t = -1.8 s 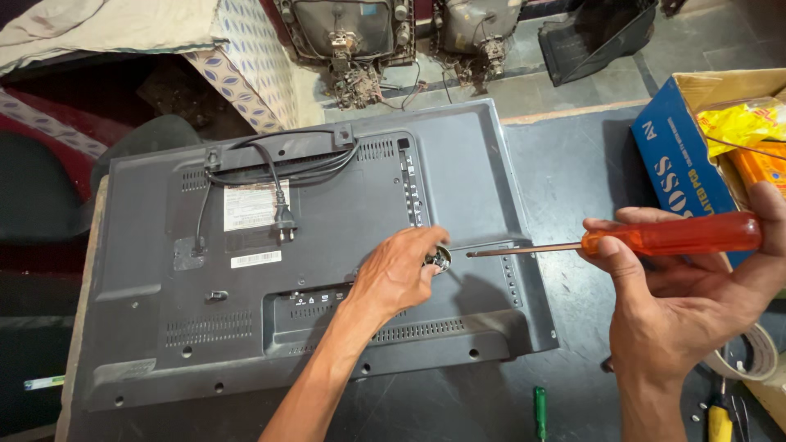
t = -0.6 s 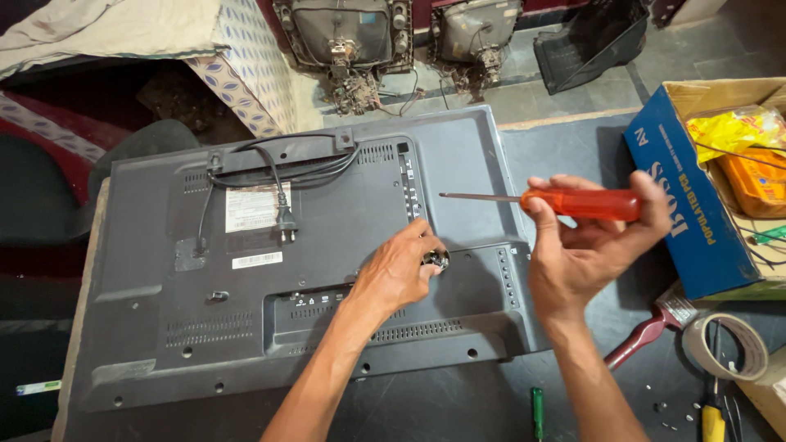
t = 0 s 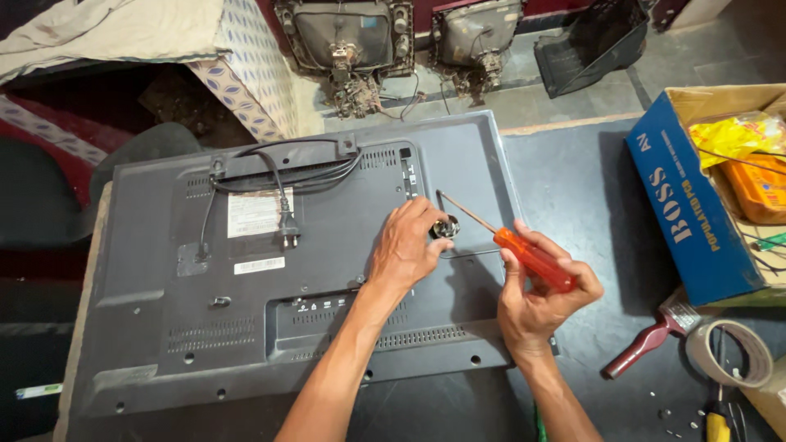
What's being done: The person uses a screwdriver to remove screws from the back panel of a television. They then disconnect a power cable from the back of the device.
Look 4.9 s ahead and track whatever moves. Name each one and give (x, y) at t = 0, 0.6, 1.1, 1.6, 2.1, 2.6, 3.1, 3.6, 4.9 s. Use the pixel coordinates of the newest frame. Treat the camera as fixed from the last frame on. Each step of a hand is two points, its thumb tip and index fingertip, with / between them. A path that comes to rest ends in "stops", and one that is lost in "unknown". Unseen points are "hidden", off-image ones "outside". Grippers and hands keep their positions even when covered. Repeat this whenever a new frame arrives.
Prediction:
red-handled screwdriver: (513, 246) (481, 229) (477, 228) (477, 227) (478, 227) (478, 226) (478, 226) (478, 227) (483, 222)
left hand: (451, 246)/(445, 223) (455, 233)/(453, 216) (444, 224)/(450, 217) (451, 220)/(450, 220) (445, 218)/(448, 213) (437, 225)/(451, 220) (444, 227)/(450, 217) (448, 219)/(452, 217) (426, 196)/(430, 192)
right hand: (505, 249)/(557, 260) (484, 247)/(492, 231) (481, 251)/(489, 234) (481, 250)/(488, 233) (481, 249)/(489, 232) (481, 249)/(487, 232) (481, 249)/(486, 231) (482, 249)/(487, 233) (487, 243)/(496, 231)

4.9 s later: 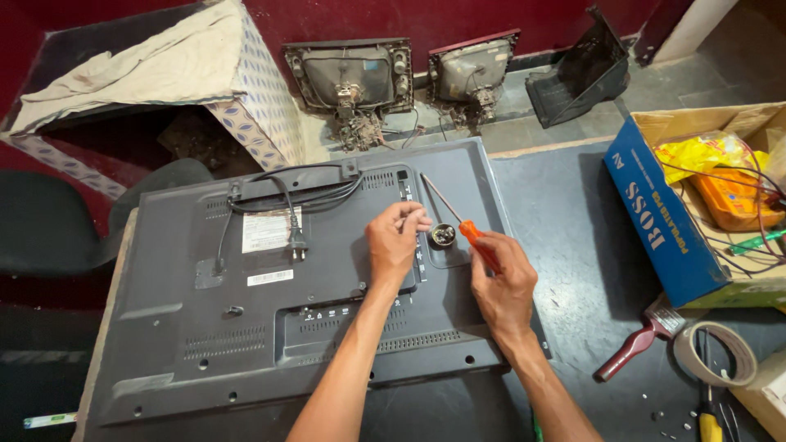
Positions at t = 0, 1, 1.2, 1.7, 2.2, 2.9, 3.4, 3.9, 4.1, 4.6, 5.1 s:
red-handled screwdriver: (469, 230) (513, 196) (512, 196) (507, 196) (489, 190) (456, 176) (458, 178) (437, 190) (433, 192) (416, 185) (409, 176)
left hand: (419, 210)/(422, 206) (411, 216)/(404, 194) (411, 216)/(405, 192) (410, 217)/(405, 193) (411, 218)/(407, 193) (414, 219)/(408, 196) (406, 227)/(404, 192) (405, 235)/(410, 196) (404, 236)/(410, 198) (396, 235)/(408, 197) (399, 234)/(413, 202)
right hand: (474, 249)/(480, 237) (538, 186)/(581, 160) (534, 187)/(576, 161) (530, 185)/(570, 159) (506, 179)/(533, 136) (455, 168)/(476, 104) (461, 169)/(482, 101) (440, 179)/(444, 118) (437, 185)/(440, 123) (407, 188)/(404, 125) (402, 186)/(392, 124)

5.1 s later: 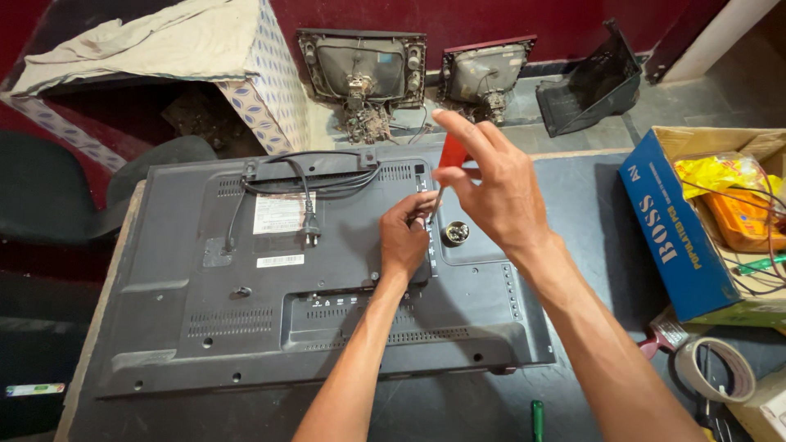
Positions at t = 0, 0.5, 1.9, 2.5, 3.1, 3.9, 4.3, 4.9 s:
red-handled screwdriver: (448, 162) (444, 162) (447, 168) (443, 167) (432, 173) stops
left hand: (418, 223)/(435, 193) (420, 223)/(434, 193) (431, 213)/(434, 198) stops
right hand: (438, 172)/(438, 108) (426, 166)/(431, 103) (428, 177)/(443, 115) (430, 178)/(432, 115) (421, 188)/(422, 123) (434, 187)/(416, 134) (432, 187)/(420, 132) (430, 189)/(422, 132)

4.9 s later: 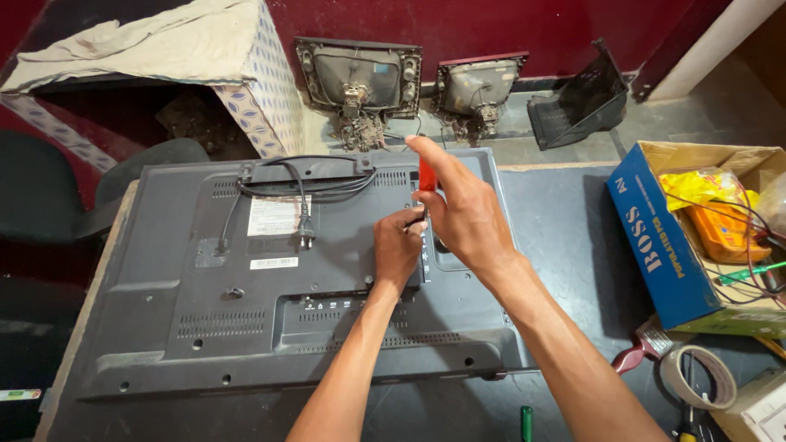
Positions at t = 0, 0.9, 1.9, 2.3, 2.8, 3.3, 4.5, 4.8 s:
red-handled screwdriver: (427, 183) (433, 183) (455, 174) (559, 183) (681, 197) (644, 223) (428, 222) (426, 219)
small round screw container: (441, 244) (441, 244) (441, 244) (456, 231) (527, 246) hidden (555, 277) (555, 277)
left hand: (422, 222)/(427, 205) (422, 220)/(428, 204) (409, 219)/(403, 178) (464, 262)/(454, 205) (519, 262)/(529, 234) (565, 296)/(578, 280) (406, 299)/(405, 241) (405, 301)/(406, 243)
right hand: (423, 193)/(417, 138) (434, 191)/(425, 141) (450, 177)/(462, 121) (536, 184)/(616, 150) (676, 185)/(779, 178) (626, 227)/(777, 200) (428, 220)/(454, 166) (426, 217)/(449, 162)

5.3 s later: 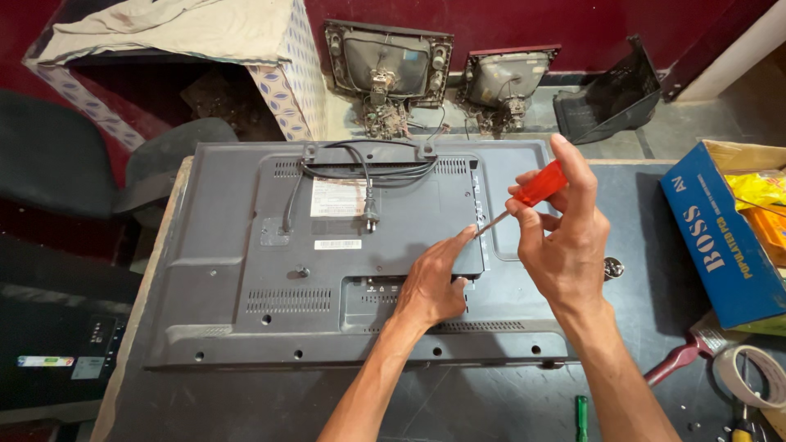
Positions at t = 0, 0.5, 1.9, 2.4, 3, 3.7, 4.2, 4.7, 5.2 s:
red-handled screwdriver: (523, 198) (515, 189) (542, 290) (513, 311) (502, 309) (455, 297) (427, 295) (434, 268) (500, 289)
left hand: (462, 285)/(472, 227) (460, 285)/(471, 228) (365, 259)/(349, 217) (363, 239)/(373, 222) (313, 310)/(306, 262) (303, 309)/(306, 273) (406, 305)/(416, 282) (418, 291)/(426, 270) (383, 278)/(382, 231)
right hand: (514, 197)/(559, 138) (516, 185)/(536, 118) (539, 282)/(633, 285) (509, 308)/(586, 312) (499, 301)/(573, 297) (453, 295)/(498, 264) (432, 305)/(436, 267) (431, 278)/(456, 229) (491, 295)/(545, 246)

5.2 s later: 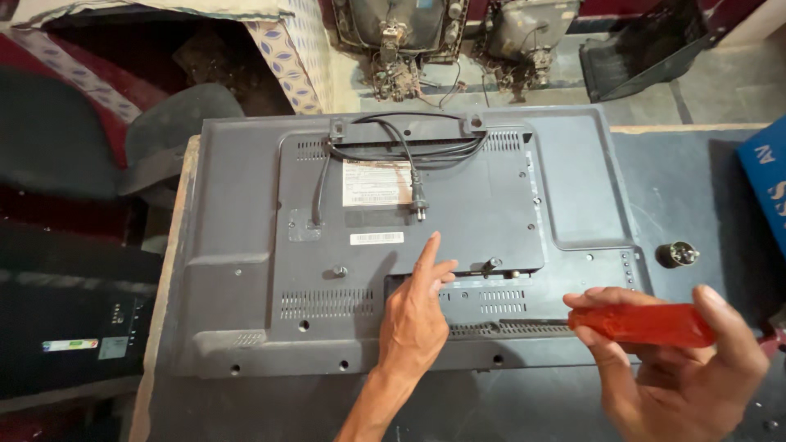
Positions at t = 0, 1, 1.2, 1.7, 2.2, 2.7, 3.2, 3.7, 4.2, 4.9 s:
red-handled screwdriver: (608, 323) (433, 297) (444, 296) (477, 301) (507, 311) (722, 415) (700, 383) (701, 381) (706, 381) (714, 387)
small round screw container: (678, 254) (671, 255) (660, 253) (561, 290) (552, 289) (553, 289) (545, 283) stops
left hand: (432, 286)/(431, 233) (468, 301)/(473, 298) (467, 304)/(475, 301) (477, 310)/(478, 299) (484, 317)/(488, 303) (544, 307)/(553, 273) (553, 300)/(549, 282) (554, 294)/(552, 276) (552, 293)/(546, 274) (533, 280)/(552, 275)
right hand: (586, 323)/(686, 280) (672, 263)/(665, 221) (663, 254)/(657, 236) (541, 306)/(557, 257) (589, 320)/(599, 288) (683, 393)/(705, 383) (664, 362)/(678, 348) (665, 359)/(677, 347) (668, 358)/(683, 344) (676, 366)/(693, 351)

